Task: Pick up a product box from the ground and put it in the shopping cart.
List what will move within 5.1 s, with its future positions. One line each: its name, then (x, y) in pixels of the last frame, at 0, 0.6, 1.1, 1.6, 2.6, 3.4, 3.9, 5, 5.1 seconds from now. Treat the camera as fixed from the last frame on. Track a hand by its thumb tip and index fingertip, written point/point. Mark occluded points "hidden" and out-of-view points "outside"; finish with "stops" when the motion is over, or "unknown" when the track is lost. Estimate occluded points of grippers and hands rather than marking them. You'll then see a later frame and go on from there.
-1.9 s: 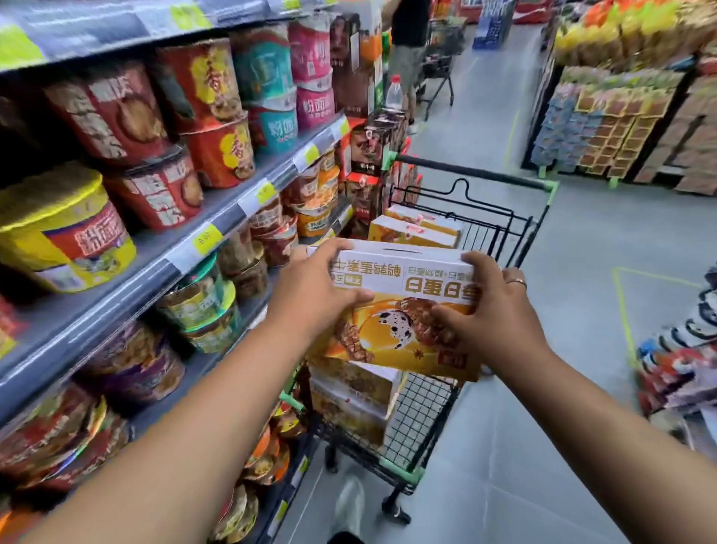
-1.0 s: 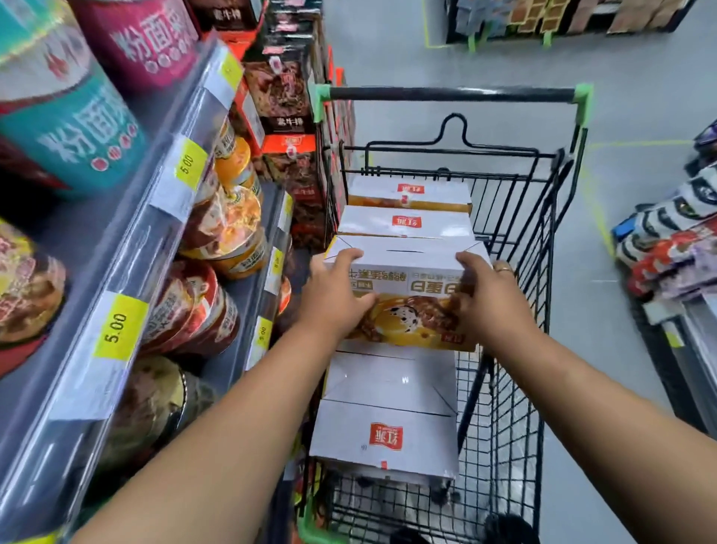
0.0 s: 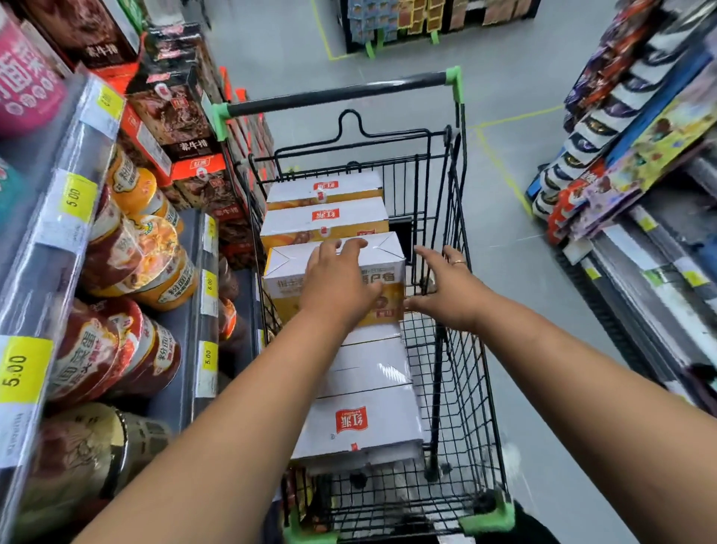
yellow and white snack box: (334, 280) (430, 344) (430, 344) hidden hidden hidden hidden hidden hidden
left hand: (381, 275)/(361, 236) outside outside unknown
right hand: (406, 299)/(416, 241) outside outside unknown

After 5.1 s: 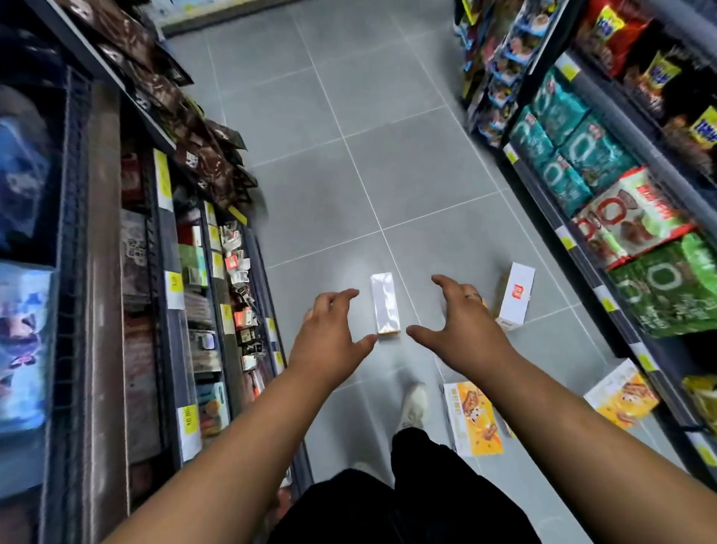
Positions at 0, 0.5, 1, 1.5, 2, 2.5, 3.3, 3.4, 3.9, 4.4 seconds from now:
yellow and white snack box: (385, 304) (385, 304) (385, 304) (386, 297) (385, 282) (384, 276) (439, 213) (456, 201) (633, 215) outside
left hand: (374, 328)/(353, 282) (374, 289)/(350, 264) (392, 303)/(367, 289) (399, 307)/(377, 282) (379, 297)/(383, 268) (372, 288)/(375, 259) (402, 219)/(418, 167) (421, 209)/(443, 147) (563, 204)/(652, 113) outside
right hand: (408, 326)/(429, 270) (394, 288)/(390, 252) (398, 296)/(385, 275) (389, 283)/(379, 272) (399, 282)/(389, 262) (399, 288)/(400, 263) (468, 235)/(481, 176) (498, 226)/(515, 157) (687, 273)/outside outside

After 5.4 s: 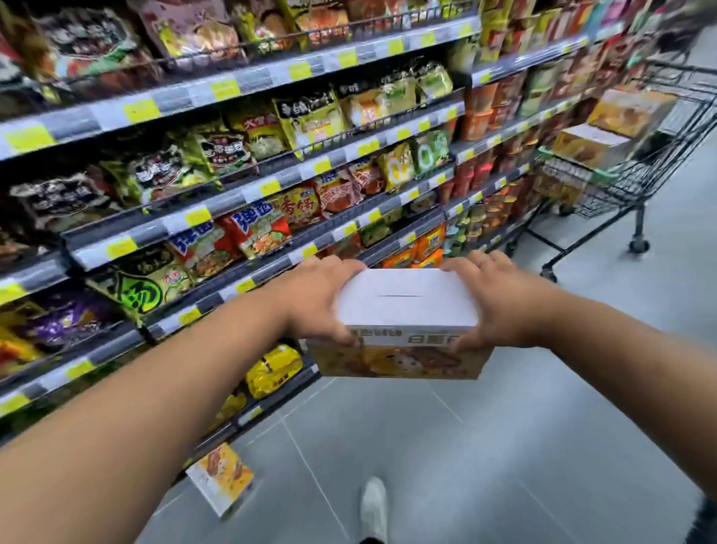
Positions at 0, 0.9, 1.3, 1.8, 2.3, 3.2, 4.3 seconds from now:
yellow and white snack box: (403, 322) (613, 139) (617, 104) (617, 78) (636, 69) (625, 87) (658, 54)
left hand: (365, 333)/(372, 265) (568, 160)/(591, 126) (581, 125)/(597, 99) (589, 99)/(606, 80) (608, 88)/(620, 71) (599, 106)/(615, 94) outside
right hand: (453, 340)/(445, 256) (630, 168)/(645, 129) (632, 127)/(642, 97) (628, 102)/(644, 80) (644, 88)/(658, 68) (629, 109)/(646, 96) outside

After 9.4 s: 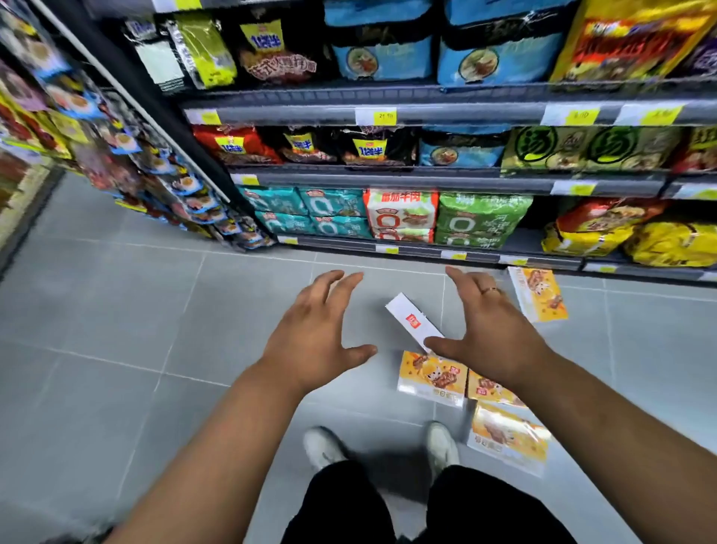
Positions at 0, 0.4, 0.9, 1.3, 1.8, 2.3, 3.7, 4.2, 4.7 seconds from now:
yellow and white snack box: (413, 321) (413, 321) (413, 321) (415, 323) (413, 320) (409, 298) outside hidden hidden
left hand: (377, 341)/(364, 265) (363, 286)/(379, 232) (382, 313)/(400, 277) (388, 319)/(409, 293) (384, 308)/(401, 292) (363, 282)/(398, 257) outside unknown
right hand: (423, 340)/(449, 265) (403, 311)/(449, 273) (404, 342)/(438, 321) (413, 348)/(440, 327) (420, 343)/(436, 329) (415, 336)/(440, 311) unknown

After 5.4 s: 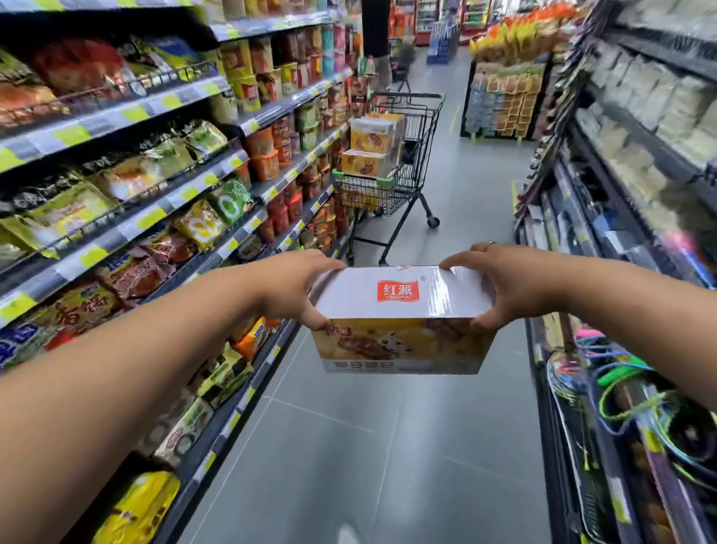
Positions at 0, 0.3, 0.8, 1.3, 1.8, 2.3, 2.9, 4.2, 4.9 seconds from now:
yellow and white snack box: (401, 317) (388, 206) (397, 141) (377, 112) (373, 105) (366, 112) (365, 118) (365, 109) hidden
left hand: (327, 315)/(345, 253) (339, 216)/(356, 179) (362, 152)/(370, 131) (352, 124)/(358, 110) (352, 116)/(357, 104) (349, 122)/(356, 114) (349, 127)/(359, 121) (341, 129)/(330, 117) (335, 141)/(306, 128)
right hand: (467, 316)/(435, 256) (436, 221)/(418, 184) (426, 149)/(413, 129) (399, 121)/(391, 107) (389, 115)/(384, 103) (380, 124)/(379, 116) (377, 129)/(380, 121) (357, 126)/(347, 116) (336, 140)/(306, 129)

